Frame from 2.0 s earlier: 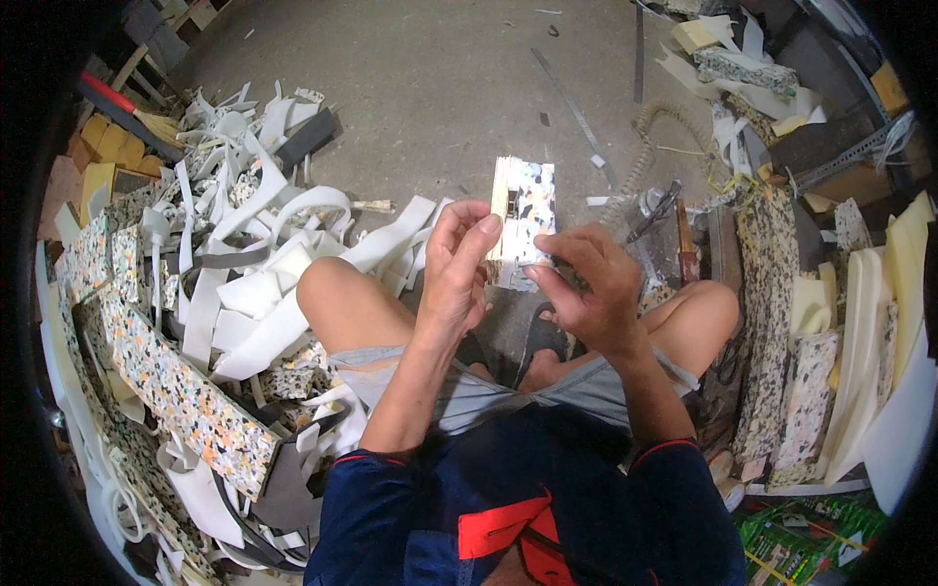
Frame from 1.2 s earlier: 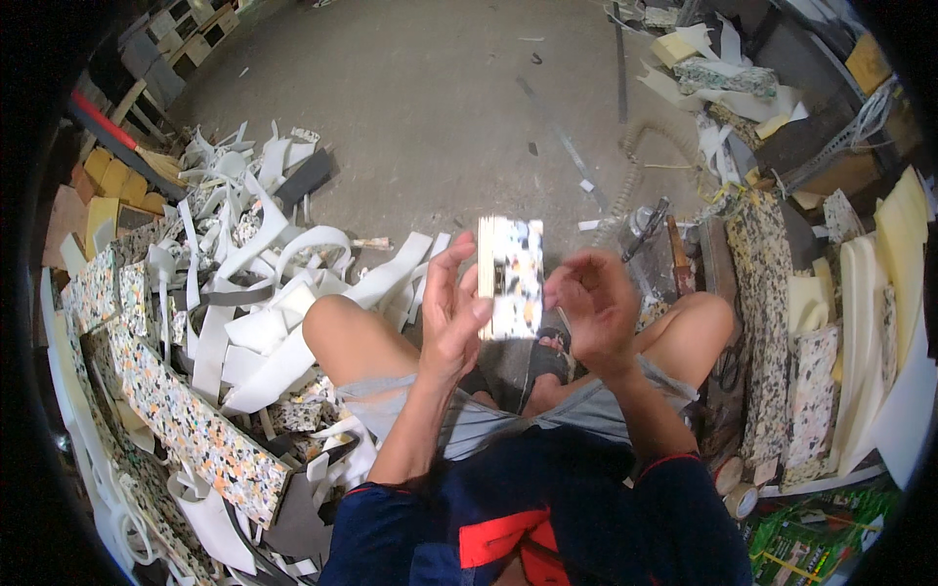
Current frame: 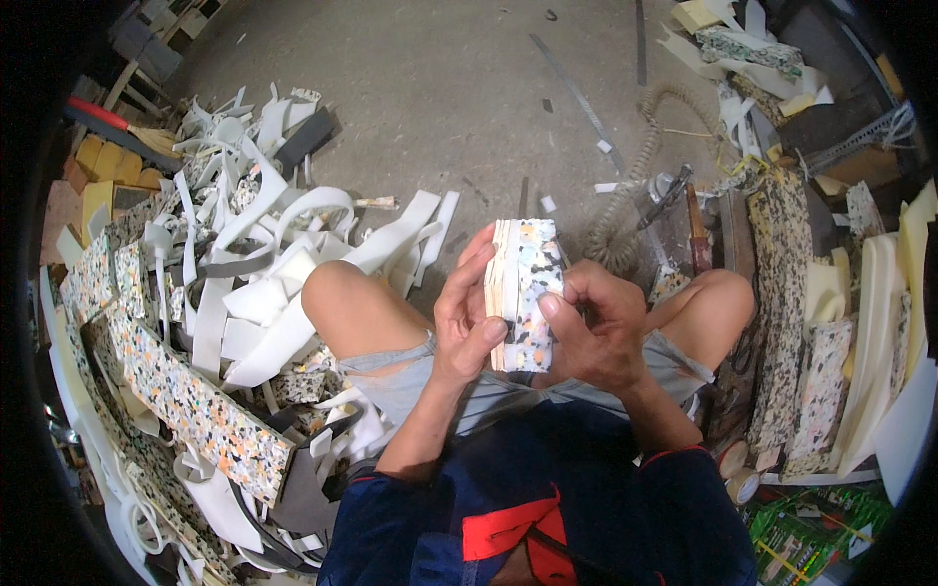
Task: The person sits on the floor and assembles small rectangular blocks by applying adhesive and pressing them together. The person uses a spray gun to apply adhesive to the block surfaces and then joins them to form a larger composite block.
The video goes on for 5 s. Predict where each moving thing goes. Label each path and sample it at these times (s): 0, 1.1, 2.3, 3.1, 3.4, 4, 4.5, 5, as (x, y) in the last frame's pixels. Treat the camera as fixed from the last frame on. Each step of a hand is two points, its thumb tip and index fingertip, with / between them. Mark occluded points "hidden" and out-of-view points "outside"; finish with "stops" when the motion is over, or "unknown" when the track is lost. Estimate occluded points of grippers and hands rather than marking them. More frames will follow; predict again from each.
speckled foam block on wooden plate with metal bar: (523, 294) (531, 235) (449, 99) (414, 100) (406, 86) (397, 89) (397, 93) (414, 89)
metal spray gun with coiled hose: (658, 202) (658, 202) (658, 202) (656, 180) (620, 127) (270, 70) (164, 135) (119, 153)
left hand: (503, 326)/(491, 246) (512, 298)/(477, 211) (487, 188)/(494, 193) (443, 182)/(460, 191) (440, 171)/(456, 179) (440, 175)/(455, 182) (440, 180)/(451, 178) (447, 186)/(456, 181)
right hand: (543, 302)/(560, 306) (593, 310)/(542, 211) (639, 237)/(654, 231) (676, 194)/(685, 203) (664, 163)/(657, 167) (524, 101)/(511, 135) (484, 113)/(483, 151) (472, 145)/(486, 184)

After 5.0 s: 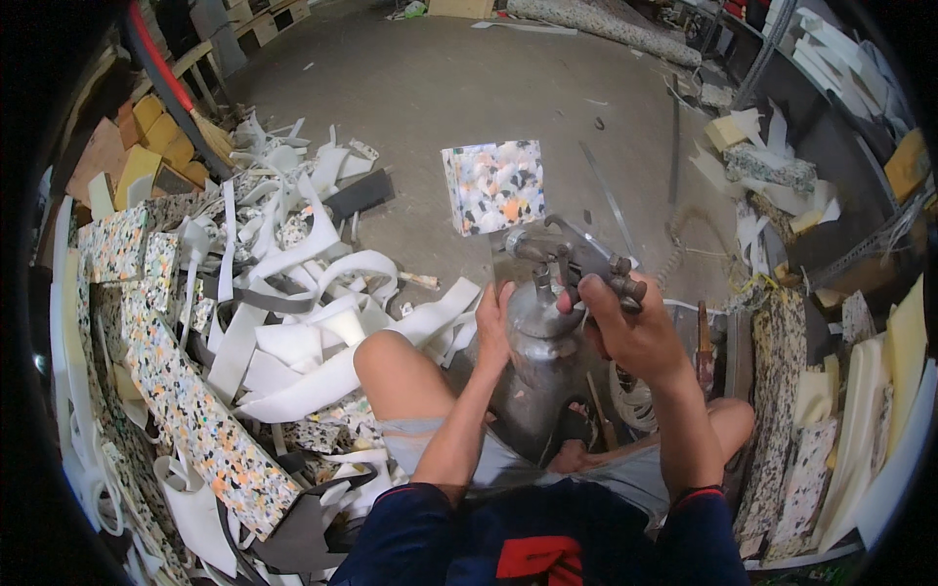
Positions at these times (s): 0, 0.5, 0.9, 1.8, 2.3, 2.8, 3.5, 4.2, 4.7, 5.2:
speckled foam block on wooden plate with metal bar: (494, 189) (485, 191) (493, 195) (435, 201) (462, 208) (517, 232) (572, 296) (592, 305) (589, 304) (579, 329)
metal spray gun with coiled hose: (553, 293) (628, 288) (677, 291) (711, 314) (704, 319) stops
square speckled foam pad: hidden hidden hidden hidden (663, 400) (684, 374) (670, 340) (642, 308) (636, 306) (608, 308)
left hand: (507, 286)/(513, 283) (508, 285)/(515, 293) (508, 289)/(513, 296) (459, 279)/(457, 268) (468, 272)/(461, 247) (495, 279)/(486, 255) (541, 363)/(530, 317) (572, 387)/(567, 334) (572, 384)/(569, 333) (561, 356)/(569, 342)
right hand: (582, 280)/(577, 309) (635, 278)/(617, 290) (661, 323)/(637, 329) (694, 318)/(710, 316) (671, 402)/(686, 374) (678, 396)/(701, 348) (724, 353)/(668, 301) (620, 356)/(669, 282) (611, 354)/(657, 278) (606, 323)/(626, 272)

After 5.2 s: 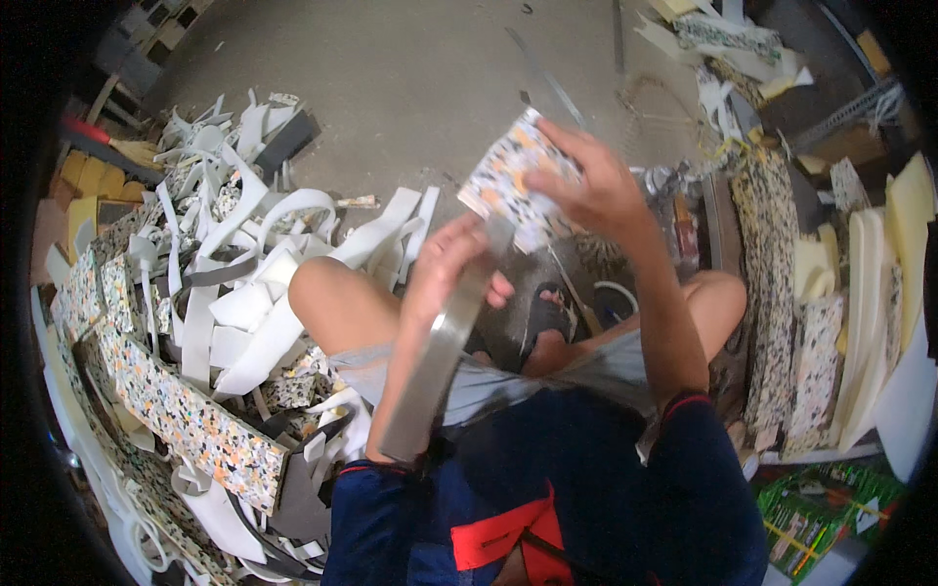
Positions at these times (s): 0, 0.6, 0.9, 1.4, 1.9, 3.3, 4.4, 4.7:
speckled foam block on wooden plate with metal bar: (498, 202) (502, 183) (504, 183) (500, 185) (518, 127) (484, 195) (491, 252) (489, 251)
square speckled foam pad: (528, 171) (517, 152) (519, 153) (518, 156) (579, 130) (543, 183) (547, 250) (545, 247)
left hand: (480, 237)/(494, 221) (454, 212)/(474, 217) (452, 213)/(475, 217) (464, 223)/(484, 218) (505, 238)/(467, 165) (448, 183)/(459, 168) (511, 287)/(446, 185) (501, 282)/(447, 194)
right hand: (525, 187)/(541, 126) (545, 188)/(553, 135) (551, 186)/(556, 136) (545, 213)/(556, 149) (570, 195)/(596, 138) (557, 248)/(564, 213) (550, 255)/(570, 246) (551, 258)/(567, 253)

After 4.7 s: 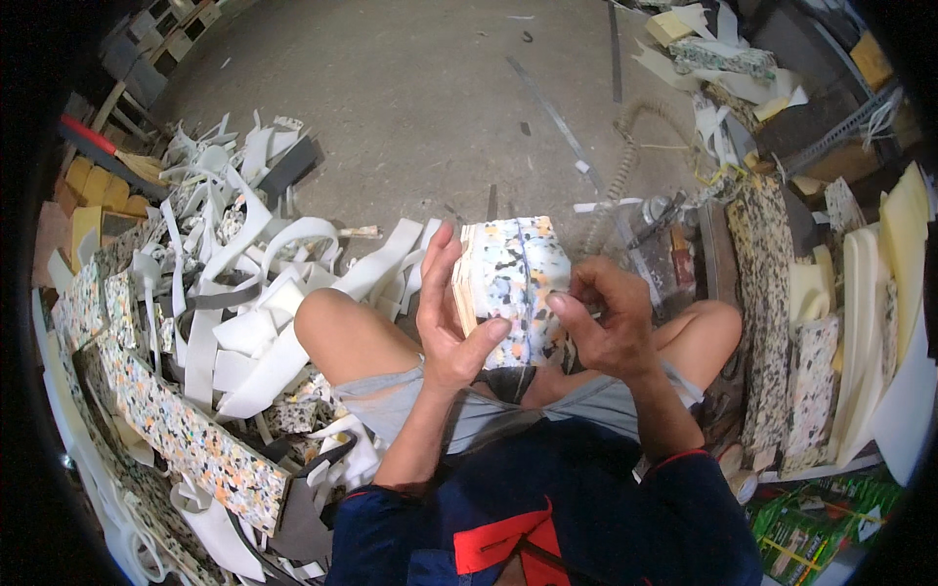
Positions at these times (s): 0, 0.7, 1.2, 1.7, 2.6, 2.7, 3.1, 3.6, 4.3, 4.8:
speckled foam block on wooden plate with metal bar: (494, 293) (507, 290) (495, 284) (441, 239) (475, 224) (472, 223) (475, 240) (467, 240) (508, 97) (577, 113)
metal spray gun with coiled hose: (657, 214) (657, 214) (657, 214) (657, 214) (657, 214) (657, 214) (657, 214) (657, 214) (661, 213) (642, 271)
square speckled foam pad: (547, 289) (565, 269) (548, 273) (445, 195) (473, 214) (468, 211) (472, 226) (465, 233) (526, 112) (597, 141)
left hand: (504, 323)/(453, 236) (542, 361)/(498, 300) (523, 353)/(470, 273) (379, 187)/(424, 173) (470, 213)/(453, 197) (469, 219)/(453, 203) (463, 215)/(445, 201) (489, 295)/(469, 297) (443, 174)/(428, 180) (461, 169)/(443, 167)
right hand: (553, 301)/(568, 295) (601, 288)/(582, 241) (595, 304)/(562, 240) (531, 223)/(539, 210) (473, 215)/(480, 191) (469, 213)/(476, 189) (471, 213)/(477, 191) (531, 217)/(545, 207) (657, 218)/(668, 218) (656, 294)/(648, 274)

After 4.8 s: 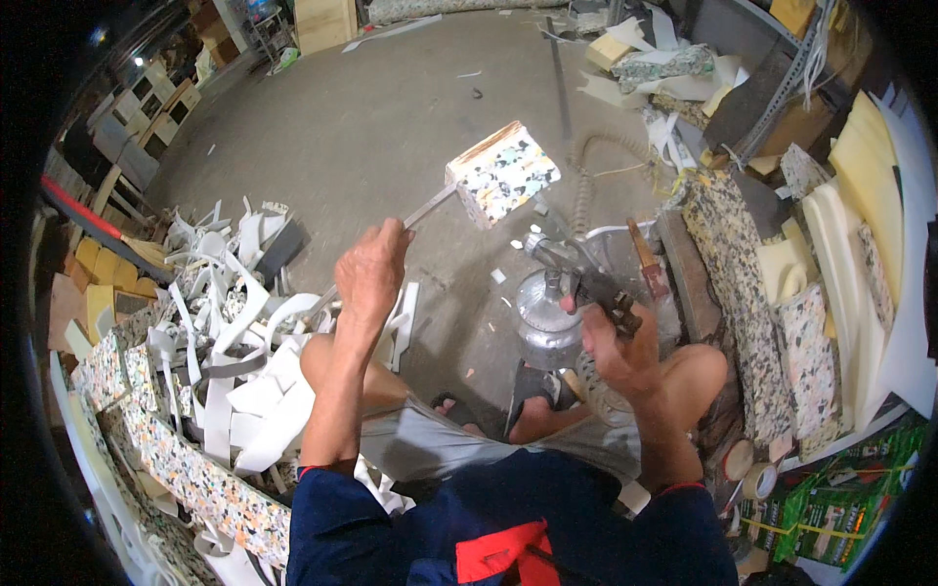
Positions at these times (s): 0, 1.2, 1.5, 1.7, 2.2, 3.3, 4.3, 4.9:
speckled foam block on wooden plate with metal bar: (494, 167) (477, 204) (477, 217) (478, 220) (455, 224) (484, 246) (409, 214) (178, 339)
metal spray gun with coiled hose: (561, 294) (575, 311) (536, 325) (528, 325) (563, 316) (551, 325) (638, 280) (644, 263)
square speckled foam pad: (517, 188) (497, 226) (495, 244) (496, 250) (482, 260) (474, 220) (383, 195) hidden
left hand: (406, 237)/(391, 238) (391, 268)/(381, 270) (395, 275)/(387, 272) (394, 279)/(391, 269) (389, 295)/(373, 278) (406, 296)/(402, 284) (364, 287)/(353, 281) (220, 391)/(217, 396)
right hand: (579, 312)/(572, 296) (592, 300)/(587, 311) (562, 324)/(560, 332) (551, 309)/(550, 325) (590, 301)/(586, 317) (581, 311)/(577, 331) (649, 280)/(654, 273) (636, 275)/(649, 282)

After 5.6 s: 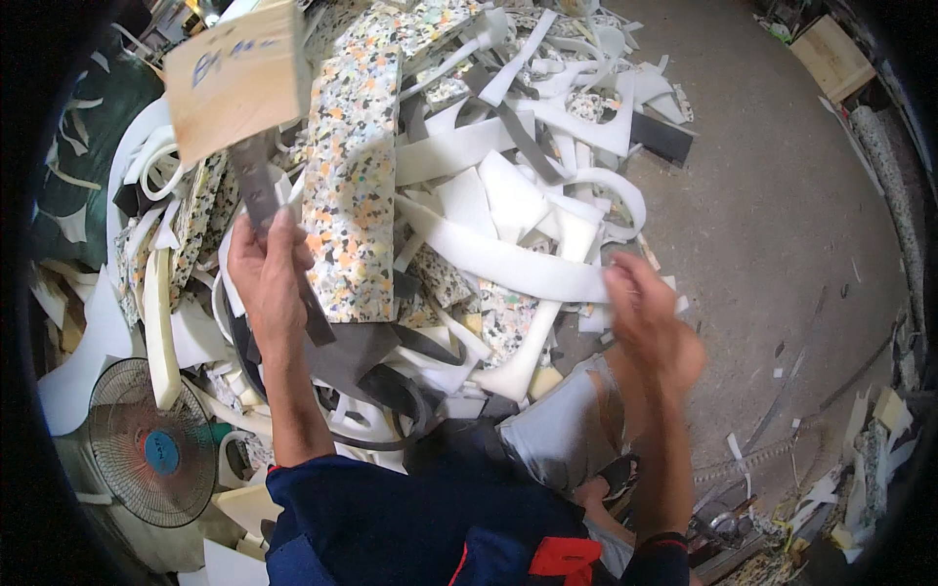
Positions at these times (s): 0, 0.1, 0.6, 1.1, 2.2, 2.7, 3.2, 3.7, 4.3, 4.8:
speckled foam block on wooden plate with metal bar: (237, 85) (217, 109) (258, 143) (272, 138) (271, 152) (268, 154) (316, 141) (708, 127) (808, 394) (875, 471)
white foam offcut: (511, 198) (511, 198) (511, 198) (500, 222) (542, 203) (576, 206) (449, 296) (554, 244) hidden hidden
left hand: (284, 209)/(286, 217) (271, 221)/(275, 229) (295, 247)/(298, 258) (302, 258)/(303, 266) (319, 260)/(324, 261) (318, 265)/(323, 260) (349, 272)/(353, 276) (664, 266)/(655, 261) (762, 403)/(751, 401) (822, 461)/(818, 444)
right hand: (610, 277)/(616, 261) (567, 258)/(575, 242) (529, 203)/(539, 195) (536, 220)/(553, 196) (593, 233)/(598, 236) (601, 241)/(600, 220) (478, 316)/(481, 268) (650, 405)/(674, 370) outside (460, 551)/(455, 548)

